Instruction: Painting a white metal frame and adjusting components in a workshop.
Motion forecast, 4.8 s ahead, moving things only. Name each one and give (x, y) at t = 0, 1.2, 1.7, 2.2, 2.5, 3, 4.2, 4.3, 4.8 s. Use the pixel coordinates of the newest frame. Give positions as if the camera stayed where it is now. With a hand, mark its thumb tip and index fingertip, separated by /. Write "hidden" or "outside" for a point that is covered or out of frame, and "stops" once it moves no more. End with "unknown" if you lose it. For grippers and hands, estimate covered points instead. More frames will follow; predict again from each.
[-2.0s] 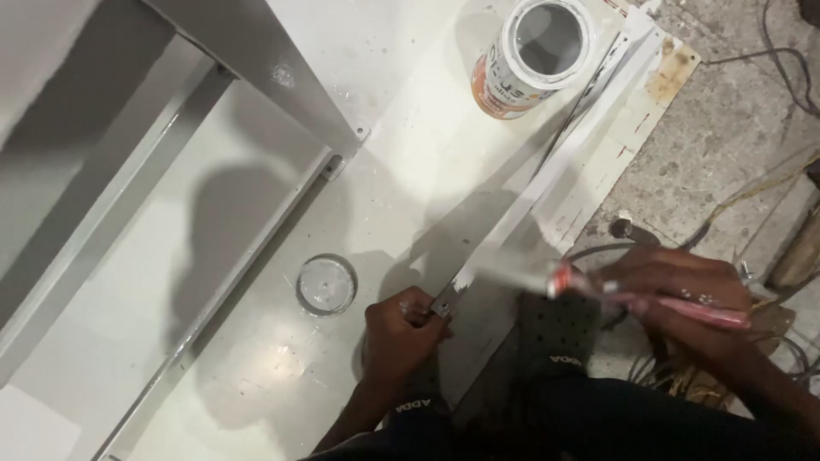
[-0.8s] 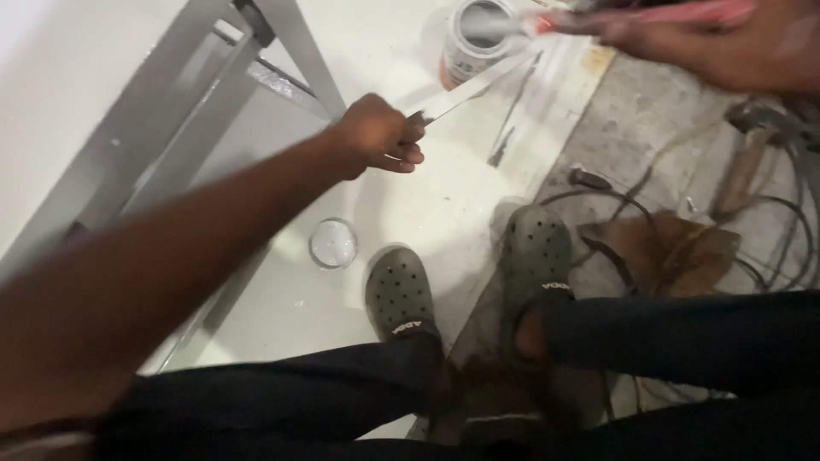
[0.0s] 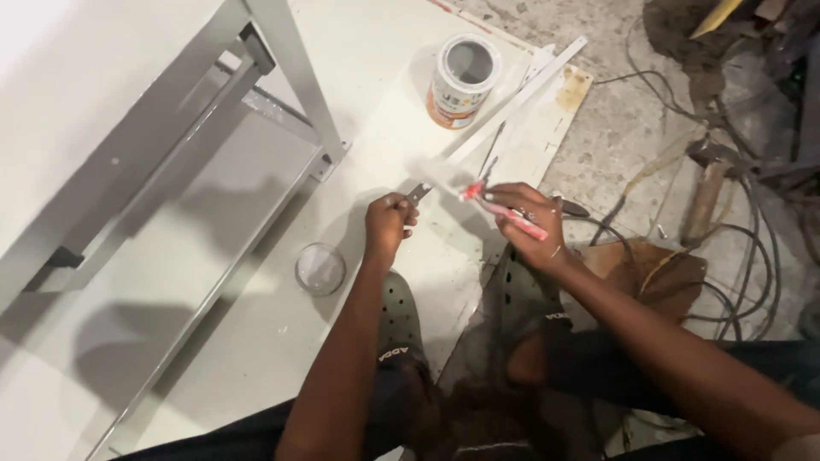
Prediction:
red-handled paintbrush: (479, 196) (479, 204) (481, 208) (475, 213) (475, 207) (542, 146) (495, 210) (491, 215) (503, 188)
long white-painted metal strip: (504, 115) (513, 123) (513, 124) stops
left hand: (403, 203)/(414, 207) (418, 206)/(427, 200) (420, 209)/(428, 206) (420, 208)/(429, 203) (420, 209)/(431, 207) (424, 204)/(433, 214) (426, 211)/(428, 223) stops
right hand: (499, 222)/(482, 201) (488, 207)/(480, 201) (495, 211)/(483, 205) (496, 206)/(483, 204) (497, 207)/(488, 202) (559, 165)/(544, 152) (511, 223)/(498, 212) (512, 220)/(499, 212) (518, 207)/(504, 191)

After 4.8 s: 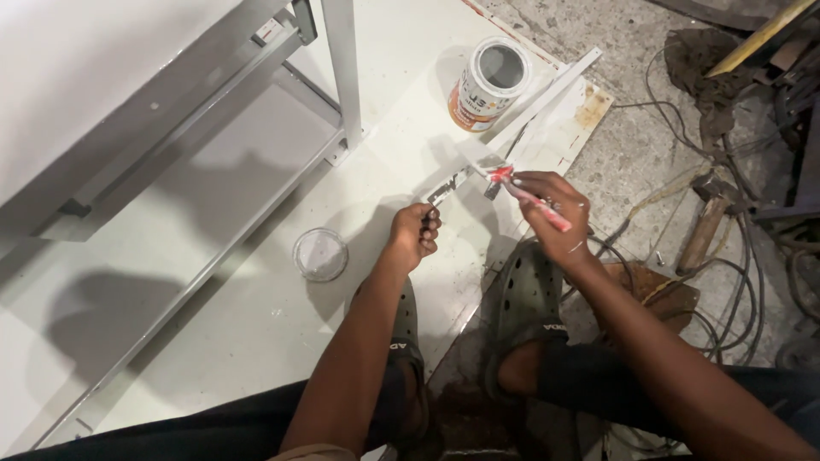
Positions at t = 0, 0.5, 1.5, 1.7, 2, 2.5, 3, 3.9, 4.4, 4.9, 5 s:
red-handled paintbrush: (510, 183) (507, 190) (495, 221) (490, 206) (489, 199) (501, 196) (492, 219) (517, 185) (524, 174) (476, 213) (486, 210)
left hand: (428, 207)/(428, 218) (429, 202)/(435, 215) (439, 212)/(435, 202) (439, 213)/(436, 204) (441, 213)/(441, 200) (445, 221)/(446, 207) (439, 219)/(434, 203) (433, 214)/(433, 201) (440, 220)/(438, 200) stops
right hand: (524, 202)/(511, 186) (525, 194)/(512, 192) (520, 221)/(508, 220) (518, 216)/(505, 213) (514, 212)/(501, 210) (511, 198)/(499, 196) (512, 217)/(502, 216) (536, 188)/(530, 182) (535, 183)/(533, 169) (504, 220)/(491, 204) (503, 215)/(490, 204)

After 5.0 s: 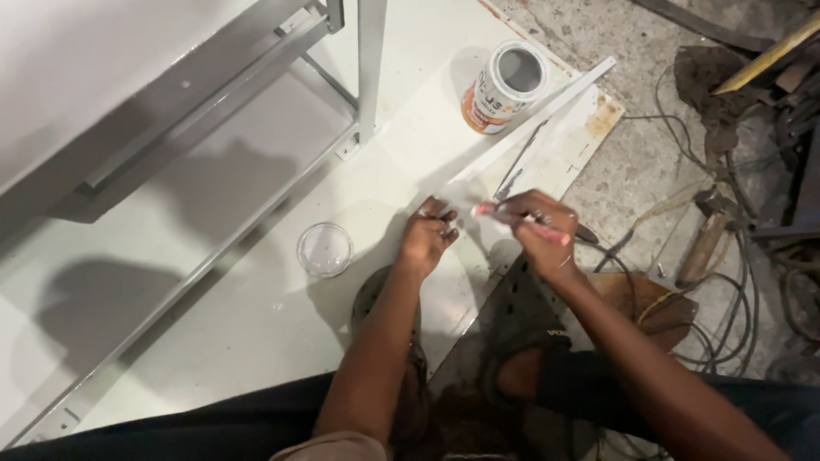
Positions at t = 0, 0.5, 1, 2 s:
red-handled paintbrush: (495, 213) (493, 221) (539, 187) (506, 202)
left hand: (444, 225)/(439, 196) (430, 214)/(434, 210) (440, 215)/(446, 216) (442, 215)/(445, 223)
right hand: (512, 219)/(499, 207) (516, 219)/(505, 211) (552, 203)/(551, 188) (531, 212)/(519, 199)

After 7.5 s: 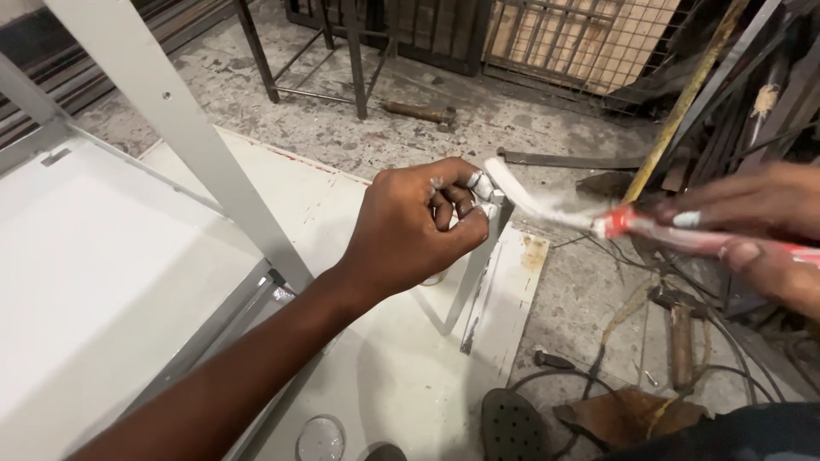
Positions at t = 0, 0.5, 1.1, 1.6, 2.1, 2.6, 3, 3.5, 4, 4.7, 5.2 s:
red-handled paintbrush: hidden (632, 189) (608, 264) (589, 276) (518, 261) (597, 250) (596, 277) (553, 278) (553, 267) (549, 245) (652, 215)
long white-painted metal strip: (477, 262) (484, 275) (496, 263) (491, 261) (490, 274) (481, 260) (492, 253) (497, 268) (488, 257) (479, 252) (462, 260)
left hand: (477, 217)/(480, 198) (464, 213)/(466, 193) (446, 202)/(446, 181) (424, 192)/(426, 181) (414, 192)/(422, 183) (417, 195)/(429, 169) (442, 216)/(470, 160) (465, 208)/(494, 166) (453, 184)/(477, 153) (441, 176)/(458, 141) (440, 185)/(459, 149)

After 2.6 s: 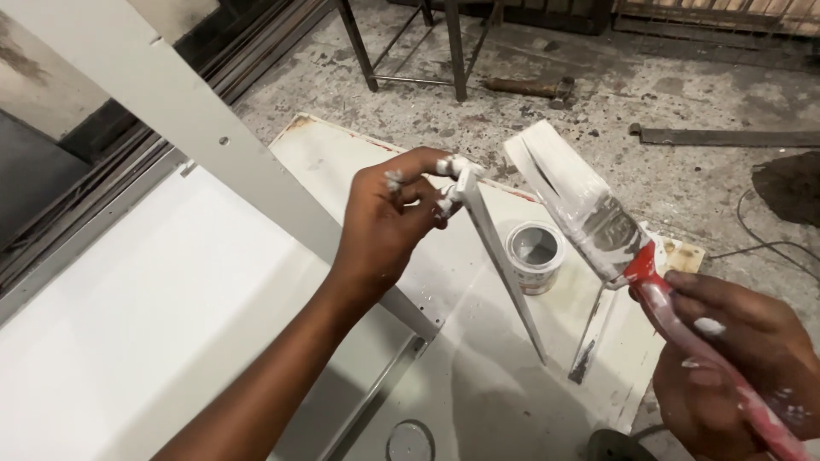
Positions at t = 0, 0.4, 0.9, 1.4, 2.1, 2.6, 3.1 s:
red-handled paintbrush: (647, 279) (642, 310) (592, 302) (593, 291) (594, 264) (715, 254) (721, 237)
long white-painted metal strip: (507, 275) (519, 271) (523, 288) (517, 272) (512, 263) (495, 268) (490, 284)
left hand: (446, 200)/(460, 174) (469, 225)/(503, 168) (494, 219)/(531, 176) (486, 191)/(517, 158) (479, 178)/(499, 142) (478, 186)/(502, 150) (503, 208)/(493, 184)
right hand: (688, 340)/(682, 314) (658, 366)/(666, 341) (615, 369)/(625, 333) (614, 337)/(621, 317) (612, 312)/(618, 287) (788, 297)/(765, 250) (786, 269)/(756, 239)

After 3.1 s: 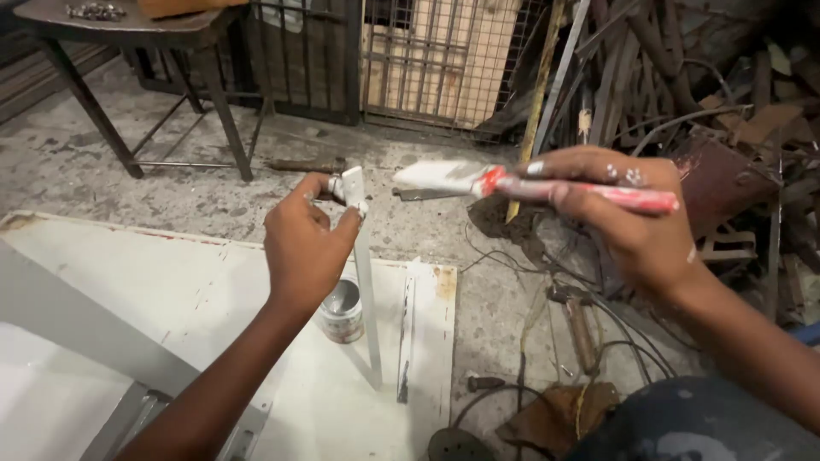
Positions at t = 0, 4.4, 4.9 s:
red-handled paintbrush: (515, 186) hidden (408, 165)
long white-painted metal strip: (366, 288) (396, 281) (392, 269)
left hand: (356, 214)/(340, 194) (308, 386)/(321, 393) (324, 394)/(315, 372)

